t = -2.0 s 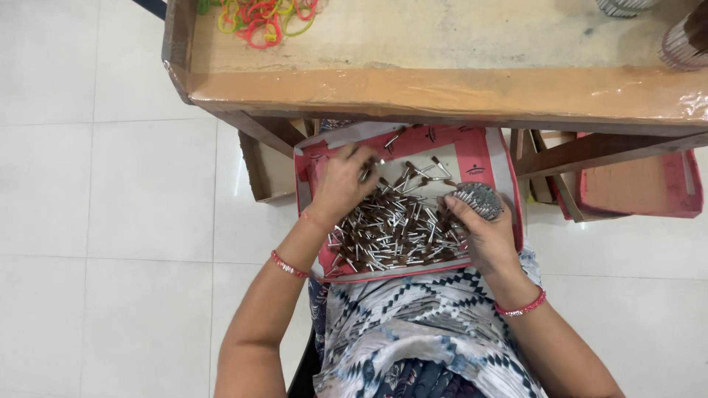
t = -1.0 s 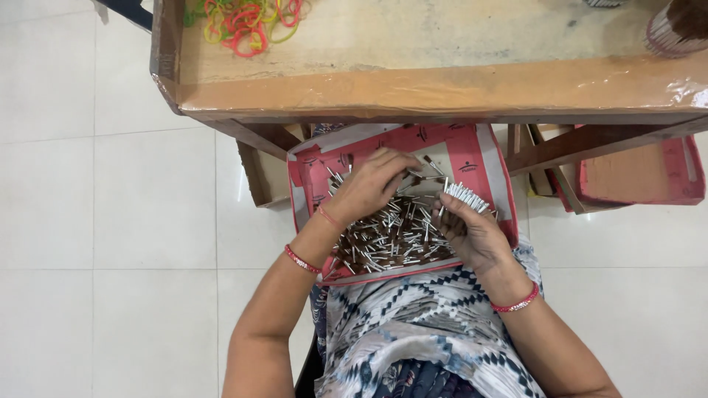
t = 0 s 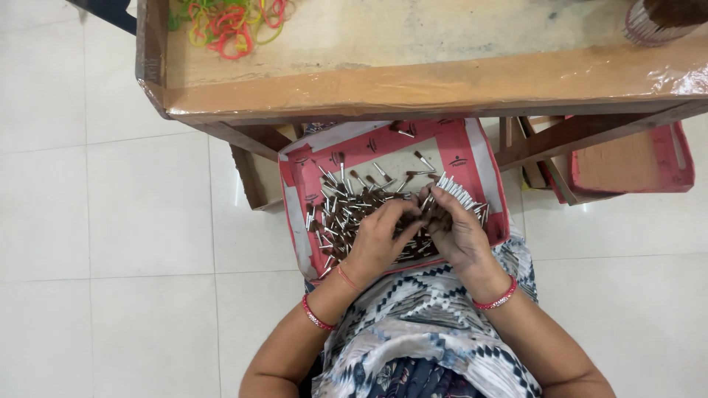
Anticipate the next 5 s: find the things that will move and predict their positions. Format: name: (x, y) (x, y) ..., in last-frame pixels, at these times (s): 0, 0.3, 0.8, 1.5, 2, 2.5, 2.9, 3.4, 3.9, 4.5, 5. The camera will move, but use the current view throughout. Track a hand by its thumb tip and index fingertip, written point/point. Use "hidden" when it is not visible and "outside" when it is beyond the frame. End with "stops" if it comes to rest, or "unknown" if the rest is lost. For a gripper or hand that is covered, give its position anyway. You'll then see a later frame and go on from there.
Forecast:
bundle of small brush heads with silver ferrules: (451, 199) (454, 199) (441, 219) (471, 195) (471, 197) (507, 195) (475, 198) (470, 196) (431, 237) (570, 195) (486, 201)
left hand: (422, 230)/(416, 209) (409, 211)/(405, 201) (430, 248)/(446, 200) (435, 190)/(446, 172) (437, 203)/(446, 183) (437, 192)/(446, 177) (436, 193)/(437, 182) (420, 208)/(418, 192) (429, 268)/(453, 217) (466, 237)/(470, 210) (449, 208)/(445, 196)
right hand: (441, 193)/(431, 192) (444, 192)/(433, 188) (422, 221)/(417, 206) (455, 190)/(456, 184) (453, 195)/(453, 186) (490, 191)/(492, 186) (459, 197)/(458, 189) (455, 194)/(451, 190) (410, 243)/(403, 217) (547, 190)/(552, 182) (472, 204)/(469, 191)

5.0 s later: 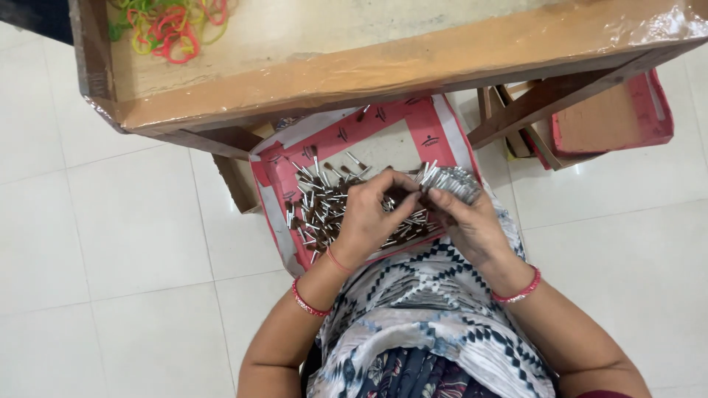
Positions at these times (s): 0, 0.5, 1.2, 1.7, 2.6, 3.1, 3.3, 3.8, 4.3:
bundle of small brush heads with silver ferrules: (451, 186) (430, 185) (421, 193) (394, 229) (504, 167) (458, 172) (462, 177) (460, 174) (450, 187)
left hand: (414, 197)/(408, 186) (371, 193)/(369, 179) (387, 223)/(387, 209) (398, 256)/(411, 214) (427, 181)/(433, 169) (404, 212)/(407, 199) (387, 217)/(394, 205) (391, 204)/(401, 192) (384, 200)/(393, 182)
right hand: (437, 191)/(435, 177) (417, 187)/(411, 182) (410, 195)/(402, 189) (380, 238)/(370, 210) (486, 164)/(489, 158) (442, 177)/(436, 169) (445, 181)/(446, 171) (442, 178)/(443, 169) (436, 190)/(434, 181)

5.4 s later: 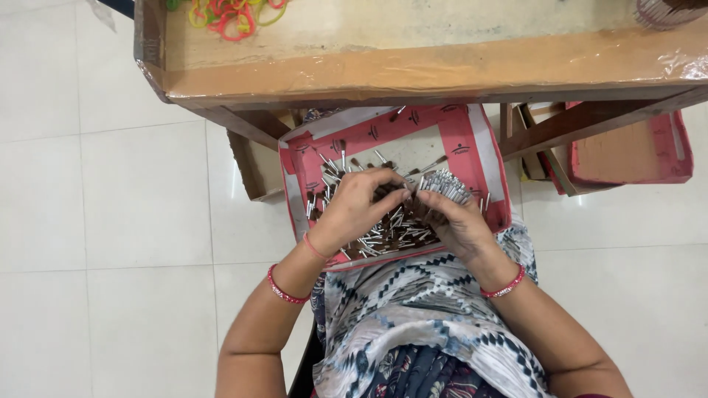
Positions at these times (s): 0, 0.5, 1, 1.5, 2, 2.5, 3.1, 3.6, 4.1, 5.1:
bundle of small brush heads with silver ferrules: (444, 191) (437, 190) (425, 208) (423, 202) (420, 193) (405, 199) (403, 197) (417, 188) (419, 192) (410, 221)
left hand: (404, 190)/(402, 183) (410, 189)/(416, 170) (419, 236)/(434, 185) (357, 187)/(356, 170) (322, 177)/(319, 166) (320, 183)/(315, 167) (359, 182)/(361, 169) (337, 173)/(336, 164) (383, 219)/(366, 188) (407, 249)/(416, 199)
right hand: (427, 194)/(425, 189) (423, 196)/(420, 186) (414, 214)/(409, 198) (406, 219)/(401, 199) (408, 197)/(409, 189) (387, 203)/(388, 195) (388, 206)/(388, 191) (399, 193)/(404, 180) (404, 194)/(400, 189) (398, 230)/(392, 208)

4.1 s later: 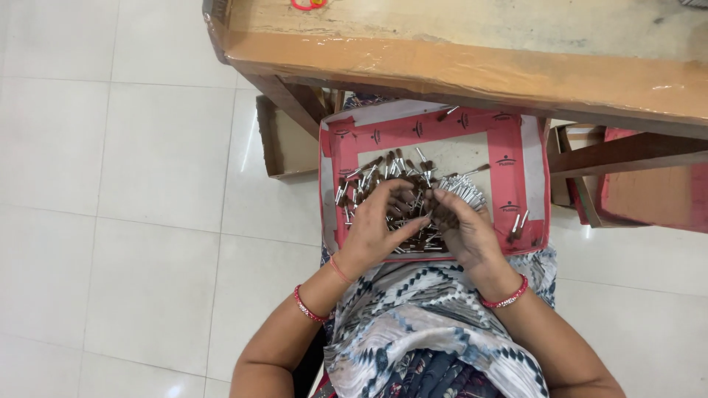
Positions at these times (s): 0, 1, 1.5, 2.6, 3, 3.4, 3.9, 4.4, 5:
bundle of small brush heads with silver ferrules: (459, 197) (446, 225) (455, 208) (487, 197) (465, 196) (470, 197) (470, 196) (461, 198) (455, 230)
left hand: (423, 218)/(412, 184) (443, 253)/(464, 205) (371, 167)/(369, 155) (403, 187)/(406, 181) (437, 210)/(431, 200) (445, 214)/(440, 190) (439, 202)/(436, 188) (451, 226)/(454, 164) (450, 259)/(474, 220)
right hand: (443, 196)/(439, 190) (428, 231)/(424, 208) (441, 216)/(438, 205) (468, 198)/(470, 188) (447, 196)/(448, 187) (458, 195)/(451, 189) (454, 196)/(451, 189) (446, 203)/(447, 191) (432, 236)/(428, 209)

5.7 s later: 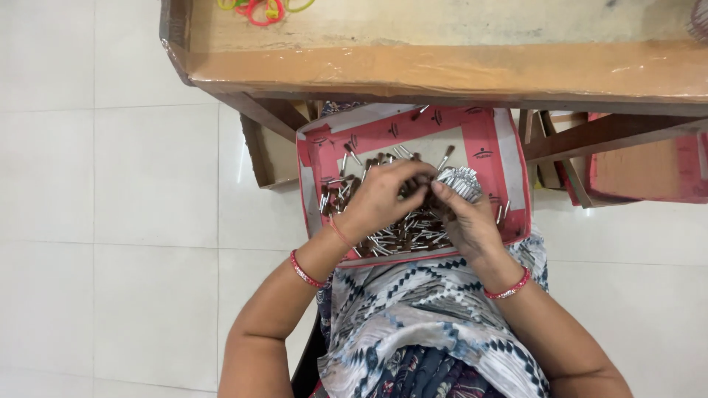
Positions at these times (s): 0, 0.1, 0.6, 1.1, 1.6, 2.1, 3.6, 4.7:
bundle of small brush heads with silver ferrules: (457, 188) (460, 187) (469, 197) (463, 189) (453, 196) (451, 193) (499, 196) (487, 190)
left hand: (423, 193)/(431, 172) (426, 194)/(430, 174) (416, 175)/(424, 155) (431, 233)/(453, 220) (428, 192)/(425, 180) (423, 206)/(433, 191) (406, 179)/(424, 170) (431, 143)/(434, 128)
right hand: (440, 188)/(441, 179) (443, 187)/(442, 177) (456, 195)/(455, 188) (451, 188)/(441, 187) (435, 205)/(434, 188) (441, 199)/(436, 187) (477, 204)/(478, 191) (474, 189)/(470, 185)

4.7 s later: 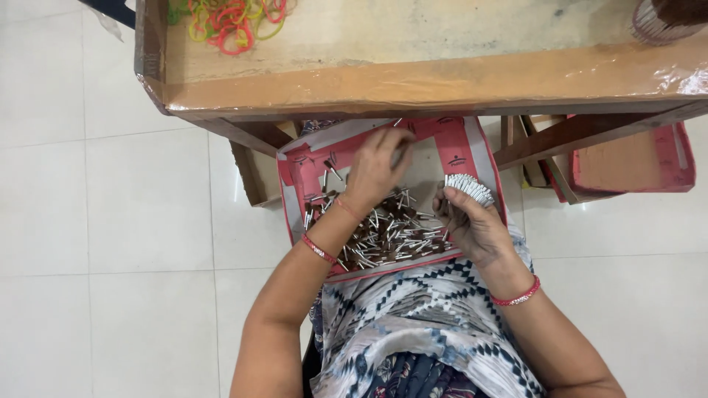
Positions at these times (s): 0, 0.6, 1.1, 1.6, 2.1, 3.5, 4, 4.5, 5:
bundle of small brush heads with silver ferrules: (466, 192) (466, 186) (458, 190) (443, 208) (429, 249) (418, 212) (421, 234) (428, 202) (427, 198)
left hand: (407, 150)/(409, 136) (410, 140)/(415, 125) (434, 203)/(445, 187) (436, 236)/(449, 188) (425, 276)/(442, 240) (407, 258)/(397, 196) (413, 271)/(423, 222) (377, 198)/(380, 182) (349, 196)/(344, 185)
right hand: (453, 193)/(449, 189) (452, 185)/(454, 180) (455, 187)/(450, 185) (428, 213)/(425, 195) (420, 256)/(412, 223) (405, 222)/(399, 212) (411, 242)/(405, 220) (408, 204)/(412, 192) (412, 204)/(412, 199)

